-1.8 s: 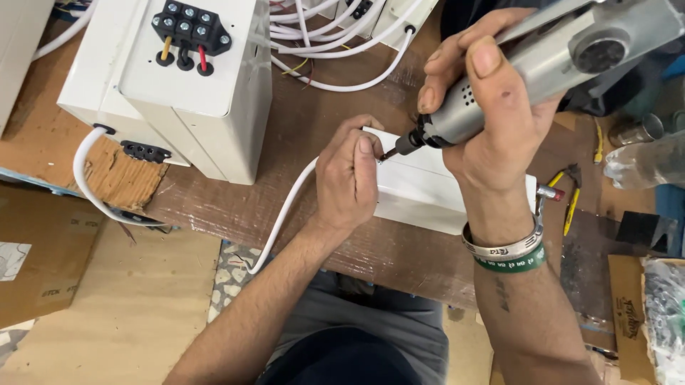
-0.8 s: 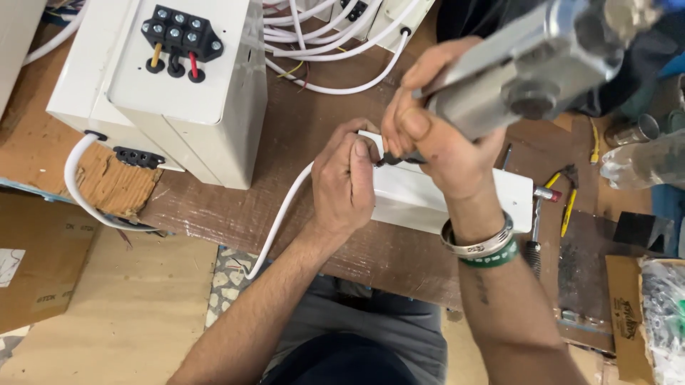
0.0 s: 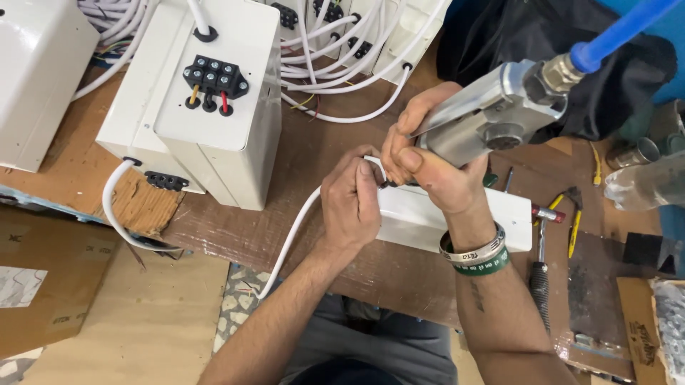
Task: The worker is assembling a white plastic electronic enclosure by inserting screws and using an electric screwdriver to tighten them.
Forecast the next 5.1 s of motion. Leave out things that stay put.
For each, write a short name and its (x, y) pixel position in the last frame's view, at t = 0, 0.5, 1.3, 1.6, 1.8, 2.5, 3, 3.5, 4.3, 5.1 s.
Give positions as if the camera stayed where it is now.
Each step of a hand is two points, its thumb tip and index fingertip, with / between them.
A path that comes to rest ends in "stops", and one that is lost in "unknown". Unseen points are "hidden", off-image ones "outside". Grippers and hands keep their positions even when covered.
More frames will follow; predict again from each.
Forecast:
white rectangular enclosure with cable: (437, 212) (438, 215) (439, 215) (441, 215) (447, 221) (442, 230) (411, 268) (422, 242) (422, 238) (424, 233)
silver pneumatic screwdriver with blue coiled hose: (482, 120) (473, 121) (455, 98) (467, 100) (472, 114) (538, 261) (523, 264) stops
left hand: (368, 166)/(378, 183) (370, 169)/(379, 182) (371, 170)/(380, 184) (371, 170)/(380, 188) (371, 175)/(380, 186) (375, 191)/(375, 179) (354, 278)/(317, 221) (337, 280)/(322, 202) (430, 280)/(402, 189) (469, 281)/(440, 203)
right hand: (399, 153)/(414, 121) (398, 154)/(411, 118) (390, 146)/(398, 117) (403, 140)/(408, 109) (416, 125)/(423, 91) (519, 270)/(551, 259) (529, 265)/(479, 258) (430, 293)/(487, 241) (566, 278)/(504, 229) (544, 255)/(503, 234)

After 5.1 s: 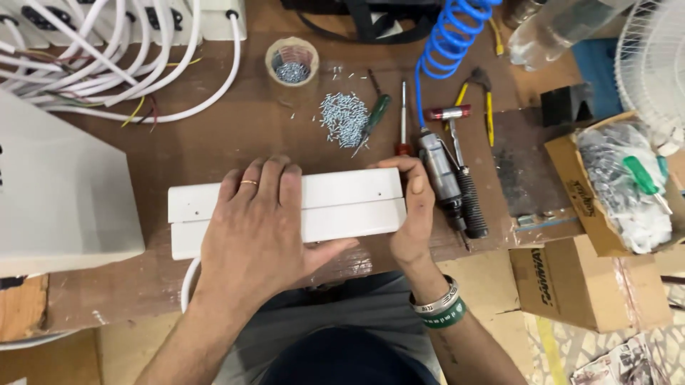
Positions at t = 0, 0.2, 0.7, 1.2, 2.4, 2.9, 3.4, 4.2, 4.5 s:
small red-tipped mallet with black grip: (462, 171) (462, 171) (462, 171) (461, 166) (470, 136) (240, 138) (187, 185) hidden hidden
left hand: (356, 240)/(287, 172) (355, 242)/(291, 176) (355, 244)/(292, 175) (353, 243)/(290, 168) (349, 242)/(293, 177) (345, 245)/(292, 179) (345, 245)/(289, 191) (345, 244)/(295, 192) (344, 244)/(295, 192)
right hand: (420, 178)/(382, 167) (416, 180)/(381, 167) (420, 168)/(432, 154) (478, 183)/(475, 173) (531, 180)/(508, 127) (380, 153)/(335, 86) (358, 165)/(310, 114) (193, 206)/(115, 199) (201, 205)/(133, 207)

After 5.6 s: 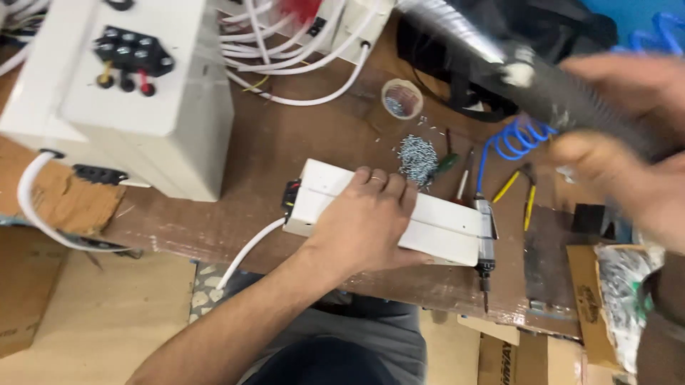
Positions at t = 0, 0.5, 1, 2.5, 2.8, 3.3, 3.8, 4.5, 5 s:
white rectangular enclosure with cable: (385, 214) (391, 214) (393, 215) (389, 215) (395, 219) (392, 223) (384, 218) (363, 222) (380, 218)
small red-tipped mallet with black grip: (519, 70) (594, 203) (543, 211) (480, 143) (550, 223) (545, 241) (551, 286) (533, 221) (533, 221)
left hand: (428, 254)/(403, 190) (439, 254)/(408, 182) (437, 256)/(409, 187) (433, 255)/(404, 190) (437, 260)/(407, 190) (438, 261)/(410, 190) (430, 258)/(405, 186) (401, 254)/(383, 184) (435, 260)/(405, 197)
right hand: (537, 166)/(539, 87) (611, 233)/(584, 177) (588, 239)/(546, 183) (531, 199)/(497, 141) (618, 263)/(574, 199) (608, 293)/(573, 245) (559, 321)/(576, 292) (436, 221)/(433, 199) (467, 220)/(455, 208)

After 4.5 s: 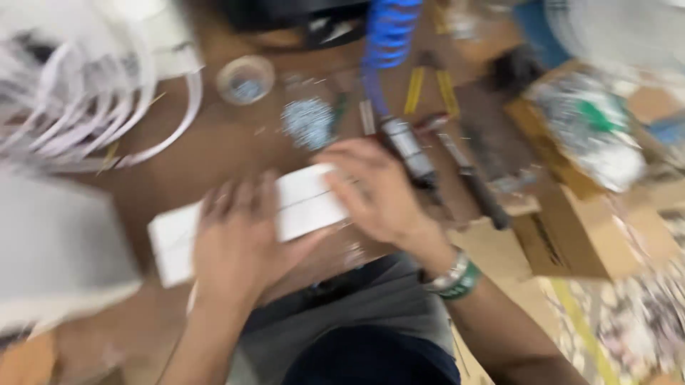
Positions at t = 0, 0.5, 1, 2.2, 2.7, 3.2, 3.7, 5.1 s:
white rectangular enclosure with cable: (259, 222) (275, 209) (280, 208) (275, 207) stops
left hand: (325, 225)/(262, 174) (353, 213)/(287, 173) (356, 215)/(296, 161) (352, 213)/(289, 158) stops
right hand: (323, 180)/(314, 160) (352, 161)/(337, 155) (356, 129)/(351, 124) (369, 179)/(364, 168) (354, 170)/(351, 164) (365, 180)/(345, 167) (368, 176)/(352, 169) (367, 175)/(341, 144)

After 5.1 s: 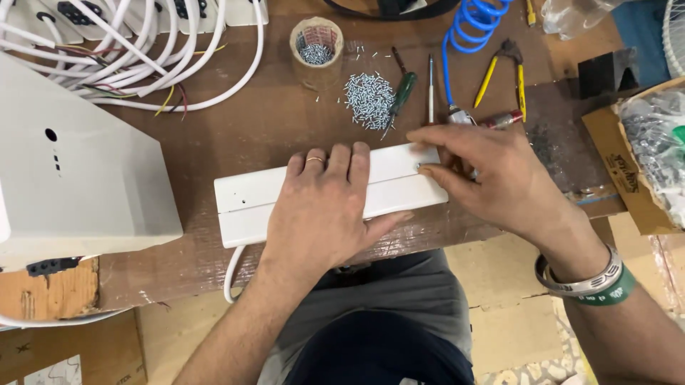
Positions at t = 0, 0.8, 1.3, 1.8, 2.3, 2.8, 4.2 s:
silver pneumatic screwdriver with blue coiled hose: (460, 119) (460, 119) (460, 119) (512, 117) (619, 107) (588, 99) (526, 87)
right hand: (436, 176)/(417, 140) (432, 174)/(430, 128) (473, 183)/(505, 158) (515, 141)/(501, 118) (538, 111)/(553, 76) (526, 96)/(550, 65) (440, 137)/(453, 104)

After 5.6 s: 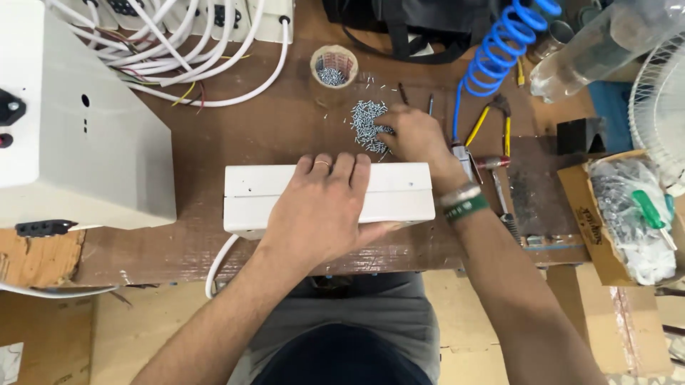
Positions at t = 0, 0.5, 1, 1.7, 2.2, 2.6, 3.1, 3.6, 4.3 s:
white rectangular enclosure with cable: (327, 198) (332, 196) (312, 206) (283, 209) (278, 216) (287, 224) (295, 210) stops
left hand: (398, 220)/(353, 155) (395, 220)/(354, 159) (248, 199)/(242, 166) (180, 205)/(225, 175) (179, 204)/(222, 173) (200, 200)/(229, 171) (202, 198)/(230, 171) (198, 196)/(234, 170) (197, 197)/(232, 172)
right hand: (383, 141)/(380, 127) (404, 114)/(404, 104) (387, 162)/(388, 158) (258, 194)/(251, 194) (239, 194)/(238, 200) (269, 204)/(241, 196) (259, 199)/(246, 185) (261, 197)/(247, 194) (258, 196)/(246, 192)

